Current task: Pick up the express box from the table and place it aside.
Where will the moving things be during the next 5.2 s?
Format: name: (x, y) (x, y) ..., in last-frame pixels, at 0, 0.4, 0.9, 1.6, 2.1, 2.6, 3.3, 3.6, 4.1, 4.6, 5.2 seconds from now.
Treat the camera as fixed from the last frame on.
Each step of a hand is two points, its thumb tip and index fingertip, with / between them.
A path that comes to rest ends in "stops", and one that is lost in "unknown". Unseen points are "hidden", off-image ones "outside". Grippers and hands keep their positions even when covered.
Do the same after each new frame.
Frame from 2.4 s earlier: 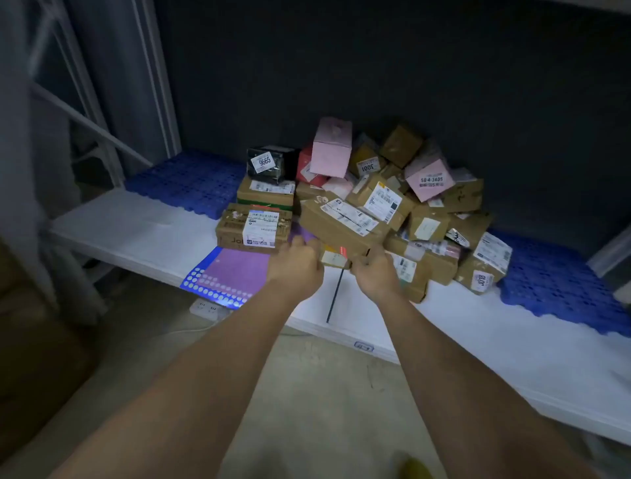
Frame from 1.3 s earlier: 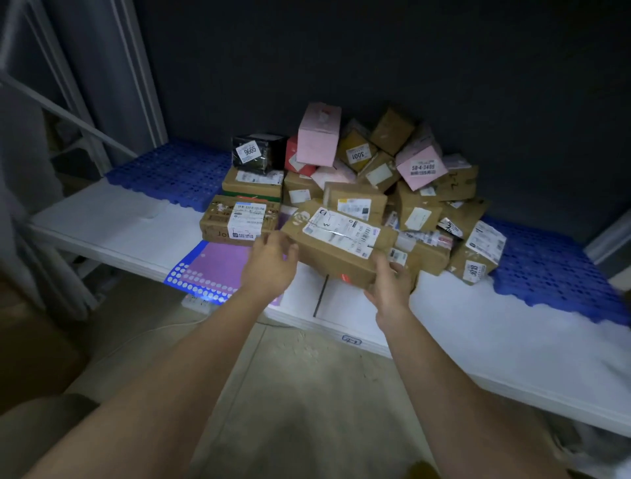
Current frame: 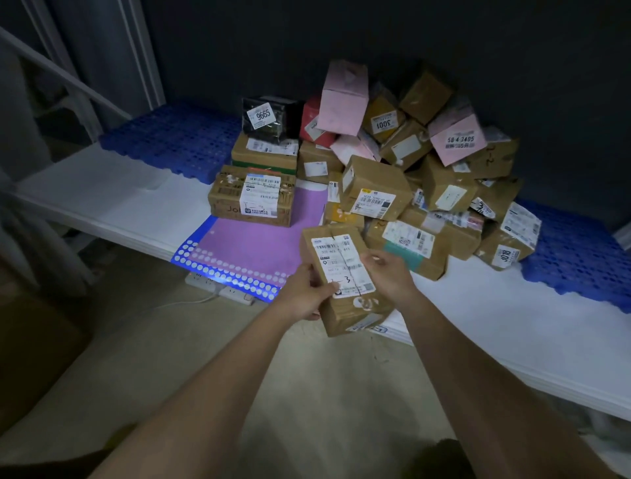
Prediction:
purple sticker sheet: (254, 245) (254, 245) (254, 245) (240, 235) (243, 238) (245, 238) (244, 238) (247, 238) (249, 238) (242, 245) (249, 250)
purple dot sticker: hidden hidden hidden hidden hidden hidden hidden hidden hidden (277, 262) (397, 280)
left hand: (338, 282)/(324, 270) (298, 267)/(300, 265) (237, 276)/(240, 277) (249, 276)/(250, 277) (248, 279)/(246, 276) (248, 276)/(235, 268) (248, 277)/(234, 269) (248, 277)/(234, 268) (247, 283)/(245, 279) (241, 275)/(224, 277) (375, 294)/(357, 262)
right hand: (363, 252)/(360, 253) (334, 242)/(327, 233) (273, 290)/(278, 271) (265, 271)/(261, 272) (253, 275)/(253, 268) (255, 271)/(252, 274) (257, 271)/(253, 274) (253, 274)/(252, 270) (257, 275)/(253, 274) (269, 263)/(267, 262) (401, 281)/(397, 281)

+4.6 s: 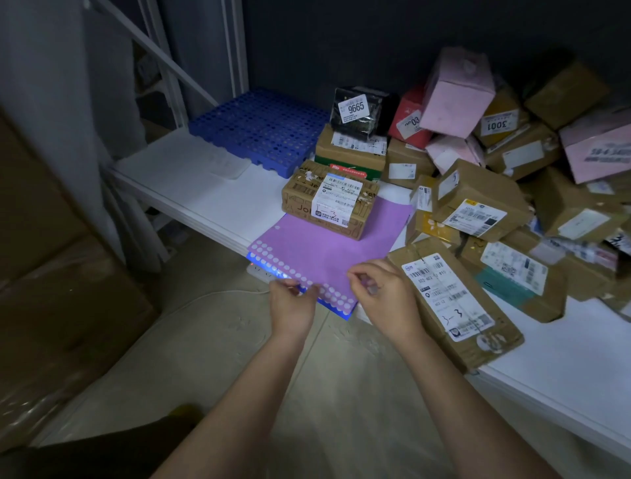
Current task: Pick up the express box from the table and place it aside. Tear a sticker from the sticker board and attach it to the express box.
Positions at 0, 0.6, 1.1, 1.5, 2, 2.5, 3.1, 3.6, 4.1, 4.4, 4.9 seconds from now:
long cardboard box with white label: (456, 301) (445, 303) (440, 299) (438, 299) (520, 329) (619, 355) (604, 359) stops
flat printed cardboard box: (330, 198) (330, 198) (330, 198) (330, 198) (330, 198) (330, 198) (330, 198) (330, 198) (330, 196) (342, 199) (438, 291)
purple dot sticker: (363, 278) (509, 321) (504, 326) (507, 330) hidden hidden hidden hidden hidden hidden hidden
left hand: (318, 284)/(301, 285) (482, 336)/(459, 292) (480, 341)/(454, 295) (472, 330)/(452, 296) (489, 346)/(502, 328) (488, 369)/(491, 349) (316, 297)/(313, 293) (302, 258)/(298, 248) (302, 206)/(284, 198) (298, 220)/(294, 213) (314, 304)/(298, 286)
right hand: (353, 277)/(350, 275) (512, 323)/(507, 322) (517, 342)/(498, 329) (462, 368)/(513, 306) (554, 432)/outside (613, 417)/outside (363, 307)/(368, 284) (343, 239)/(366, 211) (358, 204)/(359, 216) (371, 232)/(385, 214) (482, 309)/(486, 319)

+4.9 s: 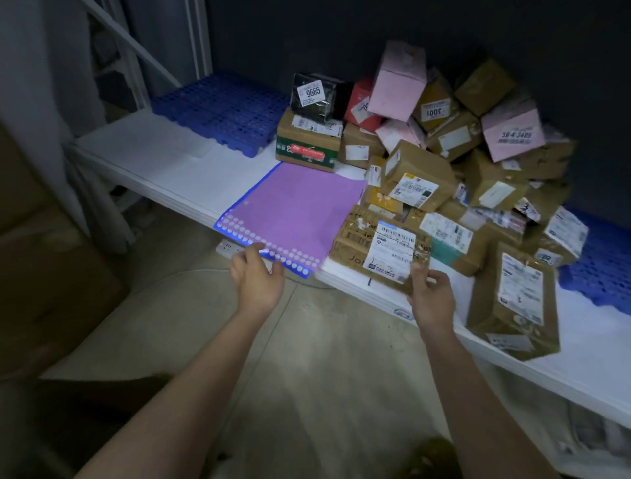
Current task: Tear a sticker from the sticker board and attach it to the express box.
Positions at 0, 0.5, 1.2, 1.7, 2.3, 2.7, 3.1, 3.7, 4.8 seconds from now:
purple sticker sheet: (294, 214) (293, 211) (297, 196) stops
blue sticker sheet: (251, 244) (251, 244) (250, 225) (248, 224) (250, 217) (251, 212) (249, 211) (248, 209) (245, 208)
left hand: (275, 263)/(261, 248) (280, 272)/(276, 277) (276, 264)/(273, 271) (284, 261)/(272, 262) (282, 256)/(282, 244) stops
right hand: (414, 260)/(419, 270) (299, 267)/(303, 259) (320, 251)/(313, 244) (295, 248)/(293, 247) (296, 257)/(297, 247) (290, 256)/(293, 251) (291, 255)/(293, 254) (287, 251)/(292, 258) (292, 242)/(298, 253)

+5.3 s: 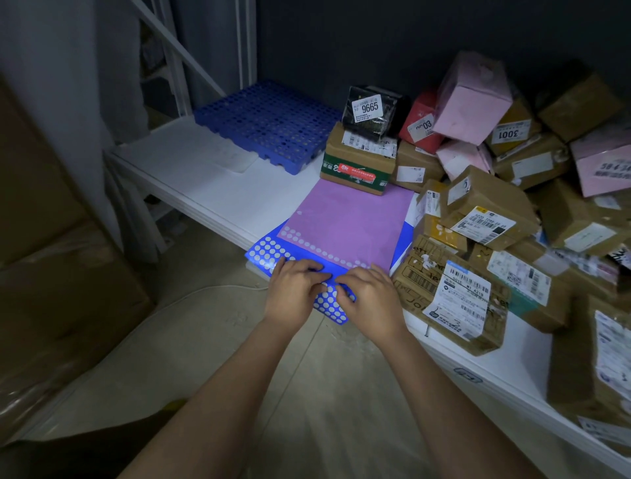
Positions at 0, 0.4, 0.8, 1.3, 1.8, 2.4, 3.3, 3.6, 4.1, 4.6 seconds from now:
blue sticker sheet: (302, 257) (309, 271) (315, 274) (316, 280) (312, 276) (315, 278) (306, 271) (300, 260) (282, 262) (282, 262)
blue dot sticker: hidden hidden hidden hidden hidden hidden hidden hidden (403, 297) (494, 328)
left hand: (321, 285)/(326, 273) (304, 291)/(268, 273) (327, 292)/(315, 265) (324, 298)/(319, 283) (330, 302)/(326, 297) (328, 304)/(331, 303) (317, 292)/(319, 296) (311, 265)/(312, 269) (395, 294)/(394, 296) (483, 329)/(481, 325)
right hand: (342, 286)/(340, 288) (339, 297)/(341, 286) (347, 298)/(348, 294) (338, 308)/(339, 299) (334, 308)/(330, 302) (339, 307)/(336, 303) (353, 306)/(351, 305) (351, 286)/(358, 279) (407, 295)/(403, 304) (496, 331)/(495, 330)

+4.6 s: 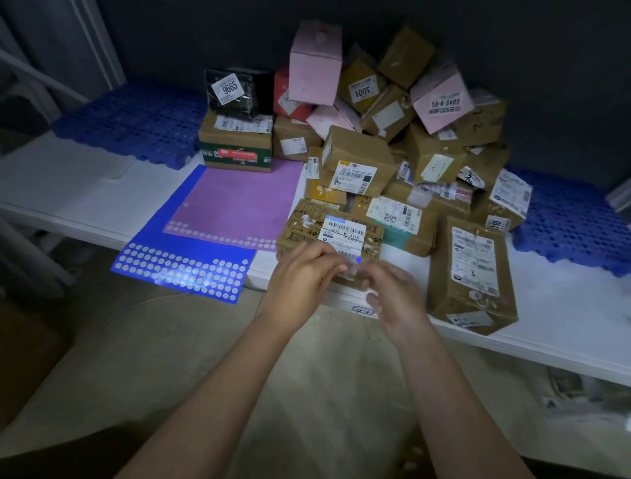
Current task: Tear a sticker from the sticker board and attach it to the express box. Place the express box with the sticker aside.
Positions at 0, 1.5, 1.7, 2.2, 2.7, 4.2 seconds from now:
flat printed cardboard box: (331, 240) (342, 248) (379, 267) (416, 274) stops
small cardboard box with yellow-cornered label: (358, 163) (358, 163) (358, 163) (358, 163) (358, 160) (321, 237)
blue dot sticker: (358, 261) (472, 288) stops
left hand: (340, 263)/(345, 261) (318, 243)/(303, 221) (349, 262)/(332, 237) (355, 247)/(352, 227) (327, 182)/(331, 161) (287, 208)/(288, 205)
right hand: (360, 263)/(357, 262) (382, 293)/(375, 272) (406, 286)/(409, 270) (389, 226)/(395, 210) (367, 180)/(395, 169) (360, 203)/(345, 216)

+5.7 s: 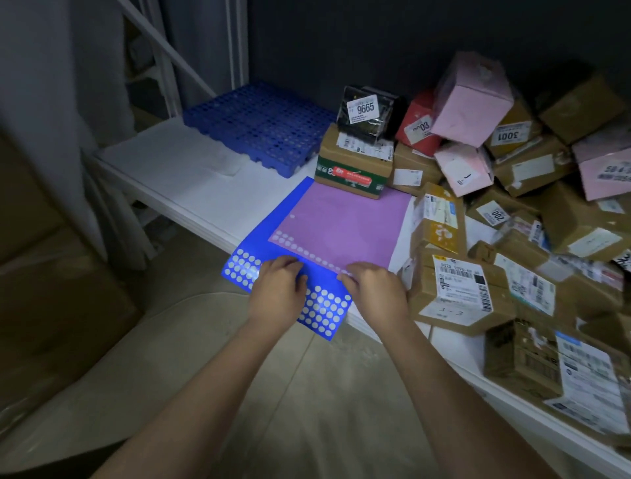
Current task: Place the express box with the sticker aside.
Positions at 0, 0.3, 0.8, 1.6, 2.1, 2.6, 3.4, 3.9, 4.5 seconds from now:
flat printed cardboard box: (562, 375) (562, 375) (562, 375) (562, 375) (562, 375) (562, 375) (562, 375) (562, 375) (590, 389)
small cardboard box with yellow-cornered label: (459, 290) (459, 290) (459, 290) (459, 290) (459, 290) (459, 290) (495, 302) (493, 304) outside
purple sticker sheet: (342, 227) (340, 227) (337, 235) (333, 231) (334, 231) (329, 238) (337, 249) stops
blue sticker sheet: (291, 272) (313, 309) stops
purple dot sticker: hidden hidden hidden hidden (323, 273) (458, 285) (502, 305) (496, 309) hidden
left hand: (300, 273)/(299, 262) (322, 266)/(325, 287) (324, 281)/(329, 278) (314, 276)/(308, 268) (314, 274)/(306, 268) (357, 273)/(340, 282) (463, 289)/(457, 265) (455, 288)/(456, 267) (595, 389)/(558, 330)
right hand: (345, 269)/(351, 276) (340, 271)/(343, 285) (339, 281)/(336, 274) (323, 278)/(322, 273) (326, 272)/(323, 274) (465, 291)/(464, 284) (522, 331)/(499, 312) (472, 323)/(510, 251) outside

